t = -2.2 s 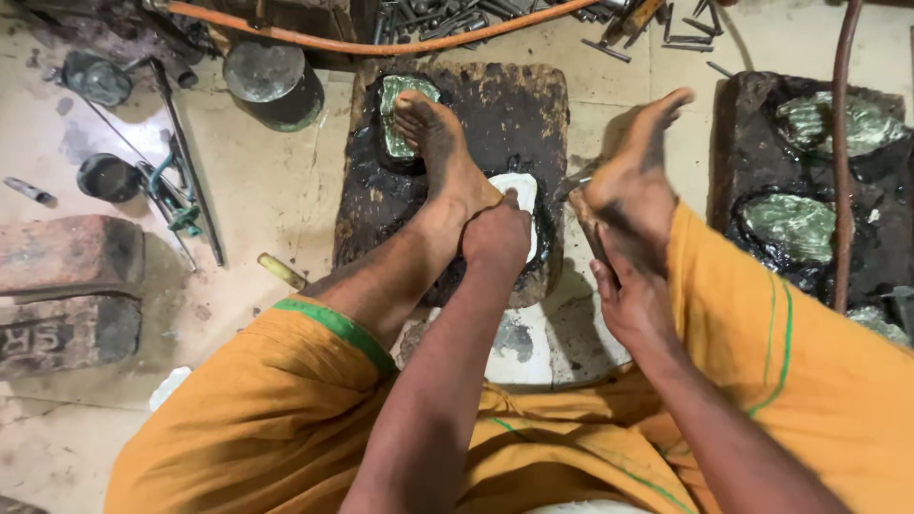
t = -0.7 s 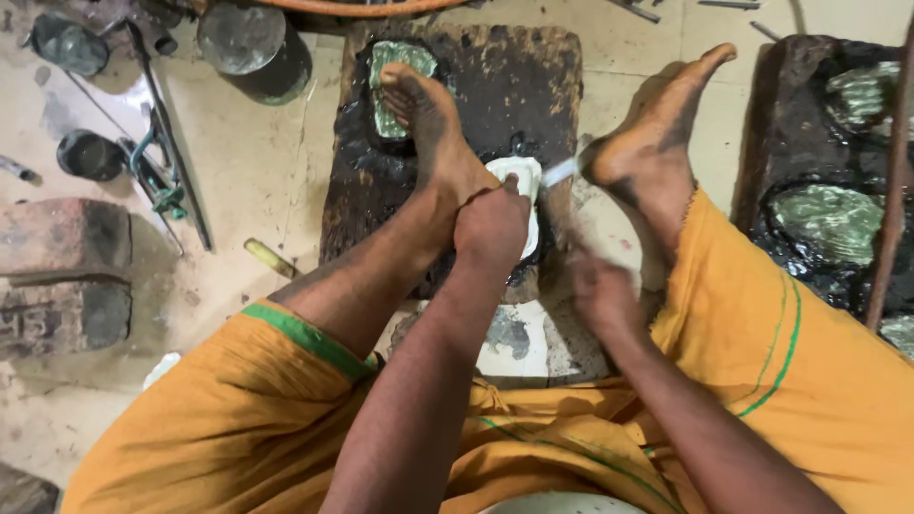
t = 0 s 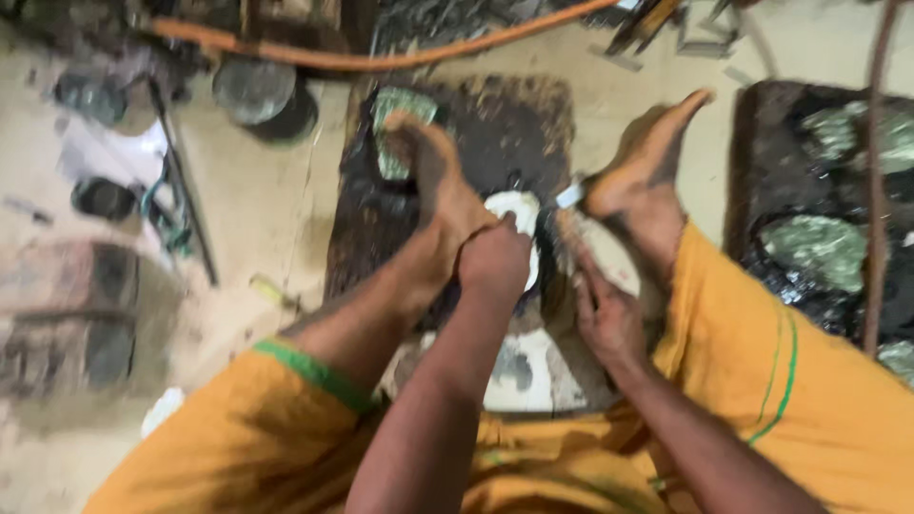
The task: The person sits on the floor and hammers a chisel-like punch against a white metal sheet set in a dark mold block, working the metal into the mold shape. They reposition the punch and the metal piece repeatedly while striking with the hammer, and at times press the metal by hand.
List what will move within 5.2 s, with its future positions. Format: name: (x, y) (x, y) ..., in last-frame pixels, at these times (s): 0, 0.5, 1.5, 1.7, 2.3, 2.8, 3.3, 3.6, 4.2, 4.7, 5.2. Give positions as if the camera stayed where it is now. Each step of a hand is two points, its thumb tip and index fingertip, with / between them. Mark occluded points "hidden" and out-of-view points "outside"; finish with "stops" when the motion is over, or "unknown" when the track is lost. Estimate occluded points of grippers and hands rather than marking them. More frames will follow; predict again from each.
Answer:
wooden-handled hammer: (586, 271) (574, 271) (570, 272) (575, 269) (560, 263) (567, 251) (589, 262) (570, 253) (548, 271) (548, 289) (534, 295)
left hand: (520, 241)/(512, 239) (521, 243)/(510, 234) (520, 246)/(514, 244) (518, 255)/(514, 252) (512, 249)/(505, 228) (507, 250)/(496, 217) (506, 255)/(498, 216) (509, 256)/(499, 219) (511, 259)/(502, 216) (503, 262)/(503, 226) (495, 257)/(494, 219)
right hand: (574, 287)/(579, 249) (576, 289)/(576, 246) (571, 279)/(578, 237) (566, 279)/(574, 239) (558, 267)/(570, 230) (553, 258)/(564, 223) (573, 261)/(593, 233) (565, 276)/(569, 230) (555, 286)/(554, 243) (558, 277)/(562, 253) (546, 285)/(557, 256)

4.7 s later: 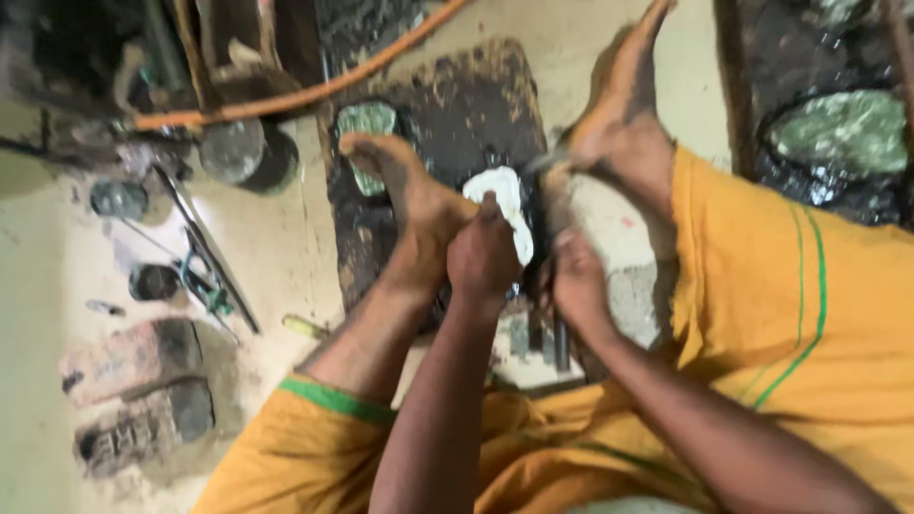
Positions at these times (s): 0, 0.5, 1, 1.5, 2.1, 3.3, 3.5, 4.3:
wooden-handled hammer: (557, 250) (543, 261) (525, 266) (527, 264) (539, 256) (647, 313) (663, 333) (649, 256)
left hand: (505, 236)/(496, 200) (495, 234)/(485, 195) (493, 240)/(483, 201) (491, 241)/(482, 198) (493, 243)/(484, 203) (509, 229)/(507, 215) (508, 223)/(502, 196) (523, 165)/(519, 148)
right hand: (563, 236)/(563, 210) (550, 248)/(557, 215) (531, 255)/(531, 231) (532, 260)/(536, 226) (527, 258)/(526, 248) (634, 302)/(642, 267) (648, 318)/(656, 278) (634, 274)/(660, 218)

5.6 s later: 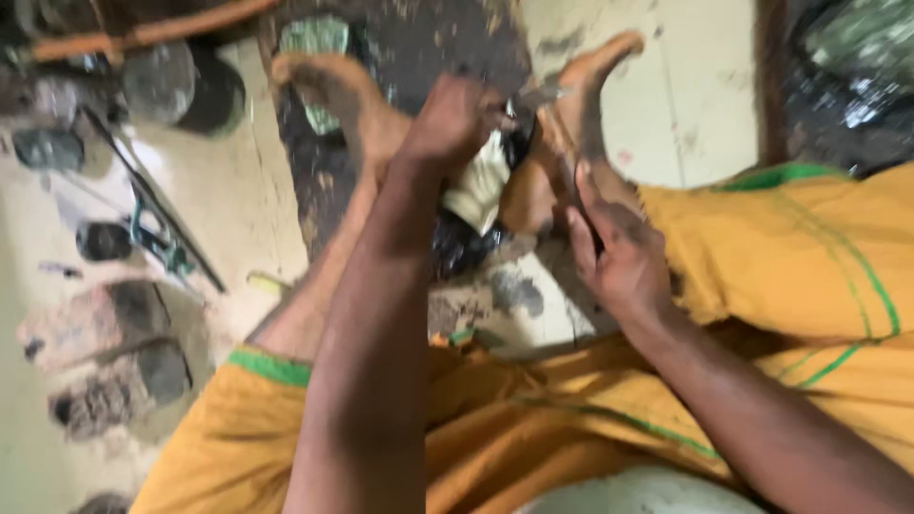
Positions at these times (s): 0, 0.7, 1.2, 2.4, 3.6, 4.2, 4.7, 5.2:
wooden-handled hammer: (583, 200) (613, 185) (607, 185) (673, 104) (648, 145) (634, 174) (592, 178) (718, 222)
short steel punch: (506, 114) (505, 116) (506, 114) (506, 115) (503, 100) (514, 117) (507, 103) (401, 173)
left hand: (501, 113)/(500, 104) (503, 118)/(503, 109) (508, 128)/(501, 118) (500, 107)/(509, 96) (502, 105)/(514, 95) (512, 122)/(513, 116) (513, 119)/(502, 117) (398, 159)/(404, 153)
right hand: (587, 214)/(601, 170) (599, 209)/(620, 157) (606, 200)/(622, 156) (639, 130)/(652, 73) (634, 171)/(649, 115) (599, 200)/(607, 160) (583, 188)/(595, 138) (703, 248)/(742, 195)

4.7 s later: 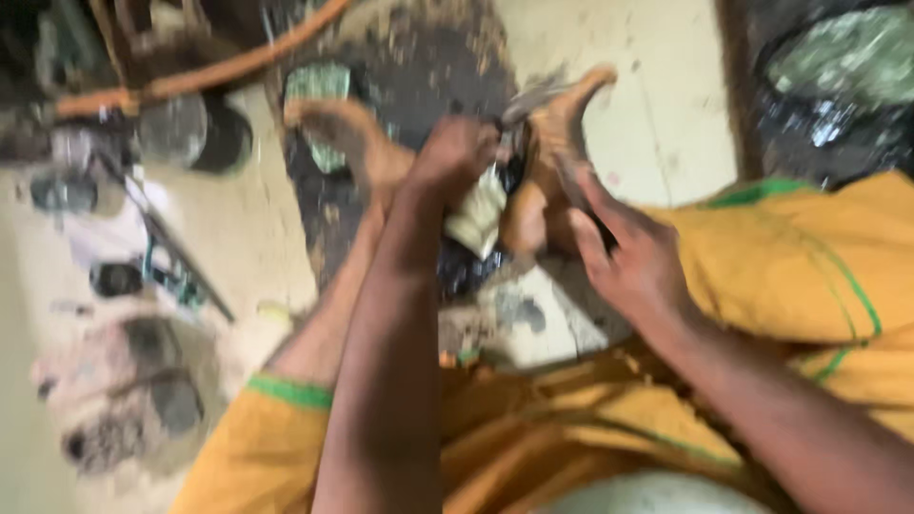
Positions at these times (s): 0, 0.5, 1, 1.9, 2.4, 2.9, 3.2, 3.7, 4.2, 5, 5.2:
wooden-handled hammer: (583, 200) (705, 238) (745, 189) (584, 144) (588, 129) (591, 152) (582, 167) (592, 155) (610, 120) (598, 219) (600, 220)
white embossed metal sheet: (478, 207) (478, 207) (478, 207) (483, 172) (487, 168) (490, 170) (489, 168) (489, 168) (485, 169) (468, 196) (424, 221)
short steel punch: (500, 133) (404, 203) hidden hidden hidden hidden hidden hidden hidden hidden hidden
left hand: (506, 147)/(495, 145) (401, 190)/(406, 184) (345, 353)/(303, 298) (511, 211)/(463, 132) (480, 155)/(480, 148) (483, 158)/(488, 158) (481, 161)/(488, 156) (491, 180)/(485, 155) (504, 210)/(470, 138) (499, 208)/(436, 146) (458, 222)/(371, 167)
right hand: (576, 209)/(583, 163) (692, 261)/(724, 209) (714, 218)/(767, 132) (576, 151)/(551, 117) (592, 144)/(565, 114) (610, 175)/(568, 145) (596, 177)/(563, 146) (599, 169)/(572, 141) (596, 134)/(589, 91) (580, 215)/(579, 181) (581, 218)/(581, 184)

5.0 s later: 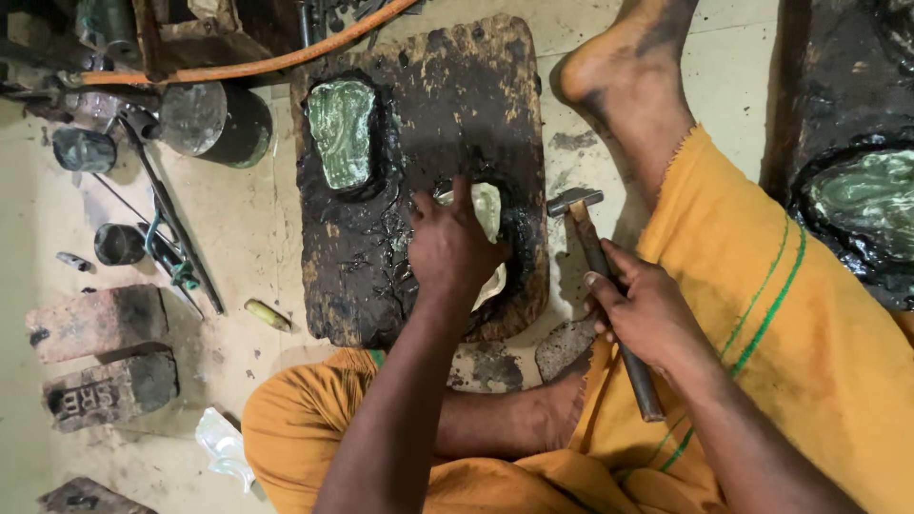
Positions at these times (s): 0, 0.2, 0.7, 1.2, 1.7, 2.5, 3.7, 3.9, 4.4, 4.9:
wooden-handled hammer: (606, 293) (608, 292) (594, 292) (579, 295) (567, 284) (474, 298) (619, 272) (611, 251) (611, 251) (635, 276)
white embossed metal sheet: (477, 240) (427, 260) (482, 240) (491, 241) (491, 239) (489, 235) (469, 230) stops
short steel punch: hidden hidden hidden hidden hidden hidden (288, 333) (303, 337) (261, 380) (253, 371)
left hand: (508, 256)/(456, 180) (461, 265)/(385, 191) (512, 247)/(455, 169) (504, 253)/(476, 187) (422, 296)/(408, 269) (507, 295)/(469, 237) (285, 345)/(277, 324) (296, 339)/(284, 326) (277, 418)/(256, 400) (349, 505)/(298, 494)
right hand: (588, 281)/(596, 242) (589, 285)/(598, 246) (602, 282)/(610, 241) (602, 280)/(612, 244) (621, 249)/(627, 228) (537, 254)/(523, 200) (619, 271)/(636, 252) (580, 286)/(593, 266) (475, 325)/(471, 301) (459, 325)/(447, 302)

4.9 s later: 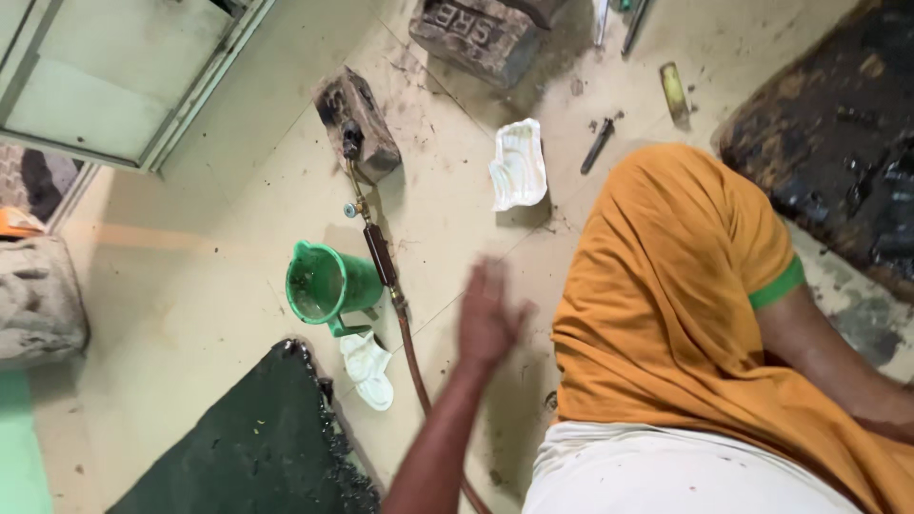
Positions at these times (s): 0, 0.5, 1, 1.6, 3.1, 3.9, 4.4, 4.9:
short steel punch: (597, 146) (597, 146) (623, 130) hidden outside outside outside outside
left hand: (529, 306)/(507, 262) (624, 212)/(637, 165) (621, 132)/(617, 127) (540, 175)/(541, 162) outside outside outside outside
right hand: (728, 278)/(733, 251) outside outside outside outside outside outside outside

